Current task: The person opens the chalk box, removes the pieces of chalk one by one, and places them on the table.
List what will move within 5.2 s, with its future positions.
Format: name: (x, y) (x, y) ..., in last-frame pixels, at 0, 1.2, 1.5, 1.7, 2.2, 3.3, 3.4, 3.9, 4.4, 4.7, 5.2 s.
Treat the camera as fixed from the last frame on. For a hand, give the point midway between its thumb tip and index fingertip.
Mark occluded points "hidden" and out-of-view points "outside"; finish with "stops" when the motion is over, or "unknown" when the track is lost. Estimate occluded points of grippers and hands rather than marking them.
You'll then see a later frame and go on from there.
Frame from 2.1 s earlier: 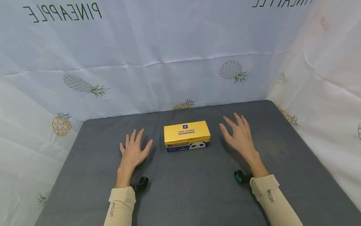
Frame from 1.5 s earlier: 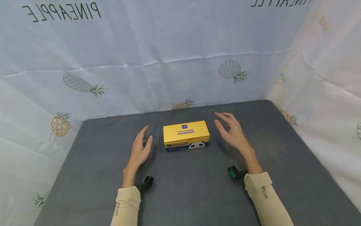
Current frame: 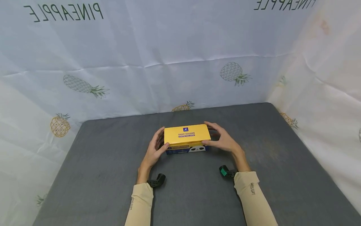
left hand: (165, 136) (167, 138) (167, 137) (167, 137) (167, 139) (169, 136) (169, 136) (169, 135) (178, 125) (183, 129) (163, 131)
right hand: (204, 133) (206, 128) (206, 127) (207, 131) (207, 123) (201, 131) stops

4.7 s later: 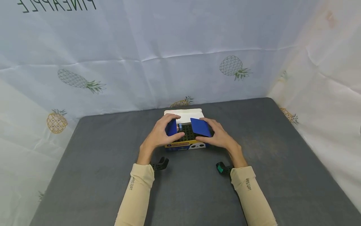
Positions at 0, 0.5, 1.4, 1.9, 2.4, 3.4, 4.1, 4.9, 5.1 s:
left hand: (181, 125) (161, 127) (160, 132) (163, 132) (168, 131) stops
right hand: (199, 129) (200, 129) (199, 129) (199, 129) (199, 128) (191, 122) (221, 117) (203, 114) (199, 116)

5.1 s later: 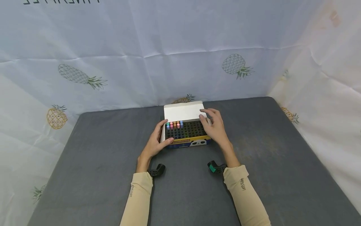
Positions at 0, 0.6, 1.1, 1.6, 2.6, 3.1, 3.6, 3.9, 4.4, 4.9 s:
blue chalk stick: (182, 125) (182, 125) (182, 125) (182, 124) (182, 124) (182, 121) (182, 121) (183, 123) (188, 127) (208, 140)
right hand: (201, 114) (190, 119) (181, 126) (182, 126) (181, 122) (181, 118) (182, 118) (183, 119) (189, 124) (209, 138)

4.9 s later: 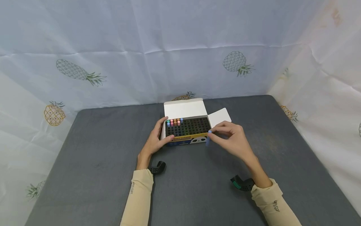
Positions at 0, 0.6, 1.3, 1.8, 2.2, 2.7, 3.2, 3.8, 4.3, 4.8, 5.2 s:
blue chalk stick: (209, 138) (229, 150) (228, 148) stops
right hand: (210, 136) (230, 146) (228, 141) (228, 140) (229, 138) (233, 116) (202, 111) (181, 120) (181, 121) (181, 121) (181, 115)

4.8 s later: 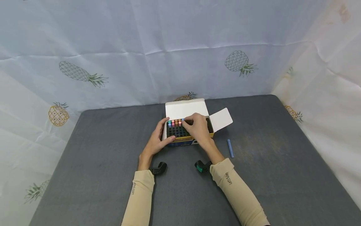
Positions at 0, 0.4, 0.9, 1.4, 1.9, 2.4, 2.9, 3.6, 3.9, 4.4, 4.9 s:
blue chalk stick: (183, 120) (183, 118) (181, 116) (183, 114) (188, 120) (204, 130) (224, 141) (238, 147) stops
right hand: (182, 121) (182, 116) (180, 115) (183, 109) (189, 115) (205, 127) (225, 136) (238, 141) stops

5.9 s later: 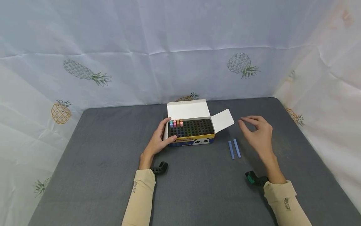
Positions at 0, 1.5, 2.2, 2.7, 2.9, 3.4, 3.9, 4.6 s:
pink chalk stick: (182, 124) (182, 124) (181, 123) (182, 123) (181, 122) (180, 121) (182, 119) (190, 124)
right hand: (242, 121) (183, 123) (181, 124) (181, 123) (180, 120) (180, 118) (181, 114) (190, 119)

